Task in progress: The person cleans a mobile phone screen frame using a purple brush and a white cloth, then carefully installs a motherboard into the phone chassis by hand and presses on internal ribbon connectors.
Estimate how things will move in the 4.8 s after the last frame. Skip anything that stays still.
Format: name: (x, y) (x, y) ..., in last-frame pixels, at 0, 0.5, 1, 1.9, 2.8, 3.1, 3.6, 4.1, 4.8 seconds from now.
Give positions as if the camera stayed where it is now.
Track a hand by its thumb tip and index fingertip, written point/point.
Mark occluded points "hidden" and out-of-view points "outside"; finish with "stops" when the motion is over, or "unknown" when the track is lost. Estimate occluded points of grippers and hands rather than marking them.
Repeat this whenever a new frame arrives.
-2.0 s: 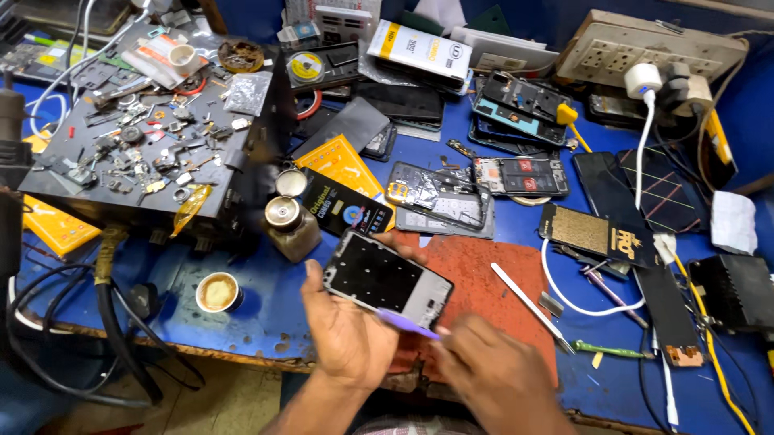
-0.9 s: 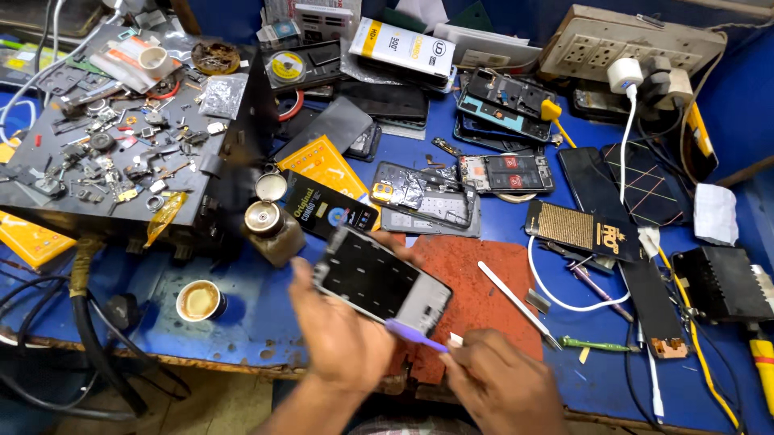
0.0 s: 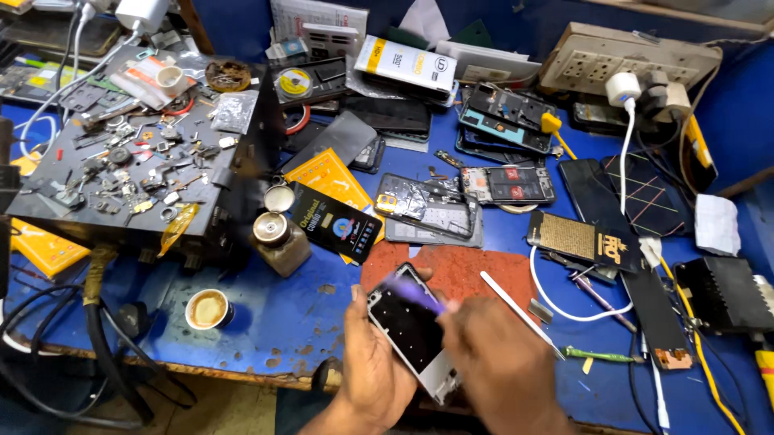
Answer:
open phone chassis: (417, 335) (418, 340) (422, 342) (424, 344) (391, 291) (394, 314) (402, 324) (407, 337) (398, 336)
purple brush: (423, 298) (421, 302) (446, 296) (461, 291) (527, 331) (521, 319) (530, 349) stops
white cloth: (649, 251) (649, 251) (649, 251) (649, 251) (649, 251) (649, 251) (649, 251) (692, 285) (398, 307)
left hand: (354, 289)/(422, 276) (362, 292)/(424, 295) (368, 286)/(438, 307) (371, 286)/(439, 300) (321, 244)/(392, 238) (334, 262)/(399, 253) (356, 264)/(410, 253) (357, 271)/(414, 260) (363, 271)/(419, 260)
right hand: (443, 328)/(456, 321) (451, 333)/(462, 330) (459, 323)/(472, 328) (490, 308)/(503, 318) (545, 354)/(554, 356) (532, 338)/(537, 330) (670, 269)/(677, 267) (720, 263)/(708, 257) (409, 329)/(397, 302)

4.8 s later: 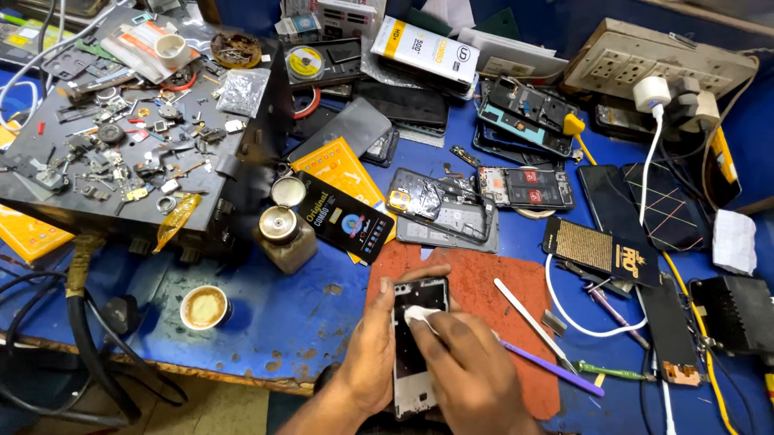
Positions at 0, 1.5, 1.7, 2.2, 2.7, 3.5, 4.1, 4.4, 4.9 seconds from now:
open phone chassis: (417, 348) (432, 356) (431, 356) (425, 352) (426, 359) (403, 343) (377, 342) (373, 344) (437, 353)
white cloth: (418, 317) (449, 295) (452, 293) (491, 362) (566, 312) stops
black replacement screen with printed film: (343, 219) (343, 219) (343, 219) (343, 219) (343, 219) (343, 219) (337, 209) (396, 171) (517, 287)
left hand: (382, 275)/(442, 267) (395, 288)/(453, 280) (394, 285)/(451, 277) (381, 279)/(443, 274) (387, 284)/(451, 281) (333, 289)/(392, 250) (306, 300)/(371, 264) (301, 299)/(371, 264) (467, 354)/(448, 278)
right hand: (428, 340)/(420, 313) (456, 321)/(451, 294) (460, 321)/(458, 295) (502, 383)/(498, 367) (586, 316)/(599, 302) (472, 311)/(476, 279) (341, 223)/(354, 175) (406, 186)/(405, 188) (521, 314)/(507, 290)

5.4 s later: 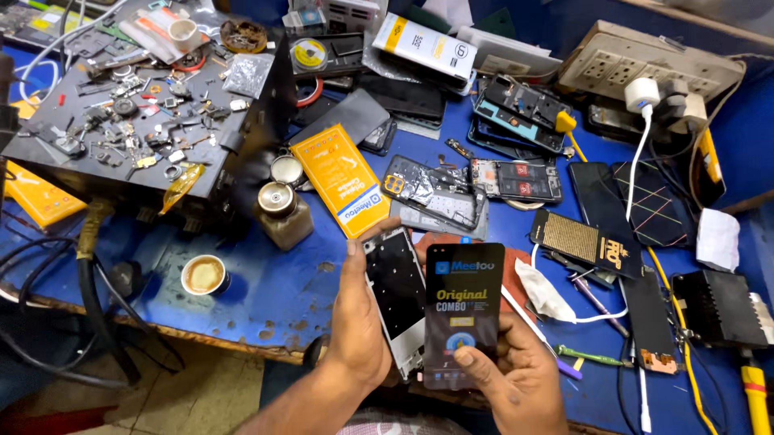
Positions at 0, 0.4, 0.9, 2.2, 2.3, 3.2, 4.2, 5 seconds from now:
open phone chassis: (399, 302) (391, 301) (406, 314) (410, 317) (412, 318) (442, 280) (393, 298) (392, 310)
black replacement screen with printed film: (462, 315) (439, 317) (410, 311) (411, 314) (413, 315) (438, 281) hidden hidden
left hand: (350, 241)/(400, 223) (358, 246)/(400, 227) (418, 282)/(402, 235) (421, 283)/(423, 237) (423, 284)/(425, 237) (441, 315)/(417, 253) (428, 320)/(430, 276) (436, 336)/(433, 288)
right hand: (462, 350)/(467, 323) (442, 353)/(447, 327) (421, 344)/(442, 288) (453, 357)/(446, 345) (454, 357)/(448, 345) (464, 329)/(478, 312) (457, 350)/(455, 334) (460, 342)/(455, 329)

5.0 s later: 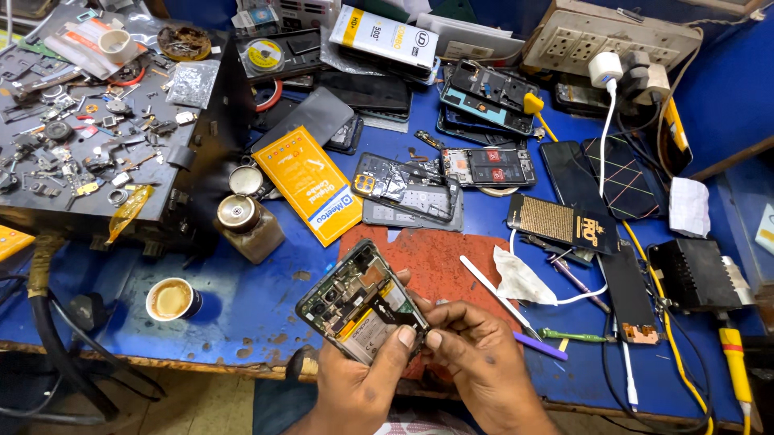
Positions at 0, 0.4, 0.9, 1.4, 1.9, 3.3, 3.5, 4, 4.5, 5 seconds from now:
open phone chassis: (363, 311) (364, 318) (357, 305) (353, 306) (357, 317) (383, 301) (384, 300) (383, 298) (394, 296) (388, 302)
left hand: (407, 333)/(401, 284) (406, 342)/(398, 294) (399, 329)/(385, 274) (399, 328)/(389, 278) (402, 332)/(387, 283) (397, 311)/(408, 281) (402, 312)/(417, 306) (404, 317)/(418, 310) (412, 327)/(422, 320) (413, 333)/(424, 331)
right hand: (436, 334)/(431, 322) (432, 334)/(428, 323) (429, 333)/(425, 321) (432, 330)/(425, 319) (432, 331)/(427, 322) (437, 357)/(429, 348) (438, 359)/(429, 348) (437, 358)/(443, 329) (437, 361)/(445, 336) (435, 357)/(443, 330)

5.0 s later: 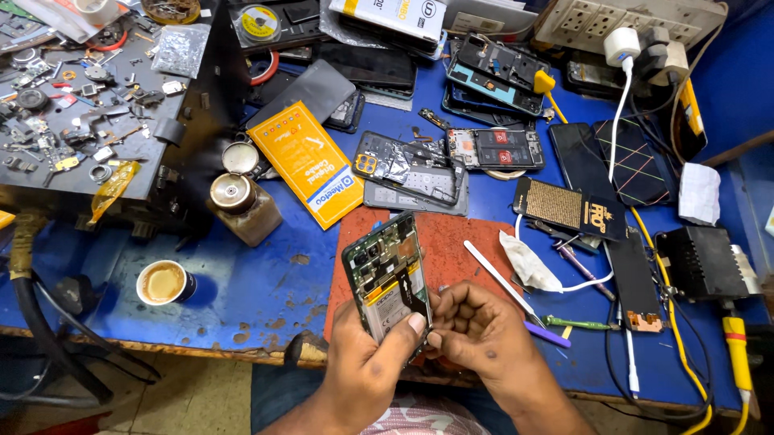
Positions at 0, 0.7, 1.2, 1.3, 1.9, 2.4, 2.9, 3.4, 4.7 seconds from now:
open phone chassis: (388, 286) (382, 293) (383, 284) (385, 283) (382, 282) (381, 281) (376, 287) (359, 292) (377, 296)
left hand: (414, 320)/(426, 317) (405, 322)/(425, 301) (403, 301)/(417, 286) (403, 301)/(419, 289) (404, 299)/(419, 291) (403, 306)/(420, 295) (404, 318)/(416, 292) (397, 312)/(379, 255) (390, 318)/(392, 298)
right hand: (436, 343)/(444, 316) (433, 340)/(431, 324) (445, 344)/(438, 330) (444, 343)/(437, 330) (439, 343)/(435, 329) (440, 343)/(437, 328) (433, 339)/(436, 318) (441, 319)/(436, 305) (422, 360)/(440, 299)

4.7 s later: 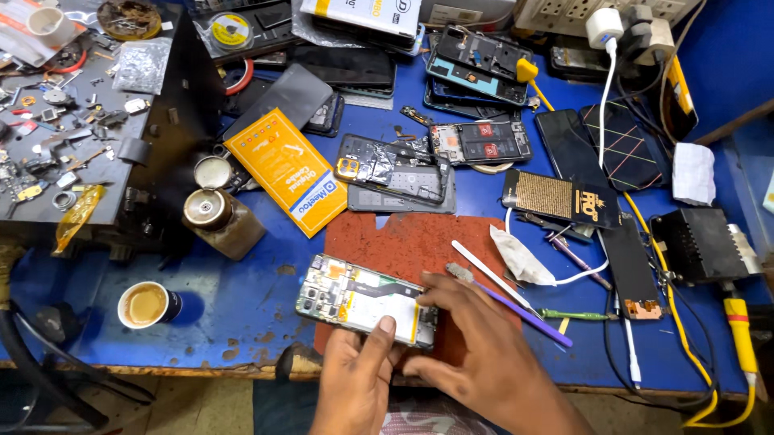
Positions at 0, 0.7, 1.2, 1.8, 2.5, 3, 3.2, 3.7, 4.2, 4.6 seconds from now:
open phone chassis: (368, 302) (388, 312) stops
left hand: (383, 323)/(384, 302) (408, 360)/(403, 317) (421, 343)/(414, 301) (422, 344)/(415, 303) (420, 348)/(428, 285) (427, 346)/(427, 290) (425, 344)/(425, 291) (421, 346)/(423, 293) (416, 342)/(420, 296) (408, 336)/(412, 302)
right hand: (414, 366)/(429, 303) (464, 308)/(468, 277) (461, 311)/(452, 289) (455, 313)/(447, 289) (467, 289)/(461, 272) (465, 289)/(454, 275) (456, 291)/(451, 278) (456, 294)/(452, 283) stops

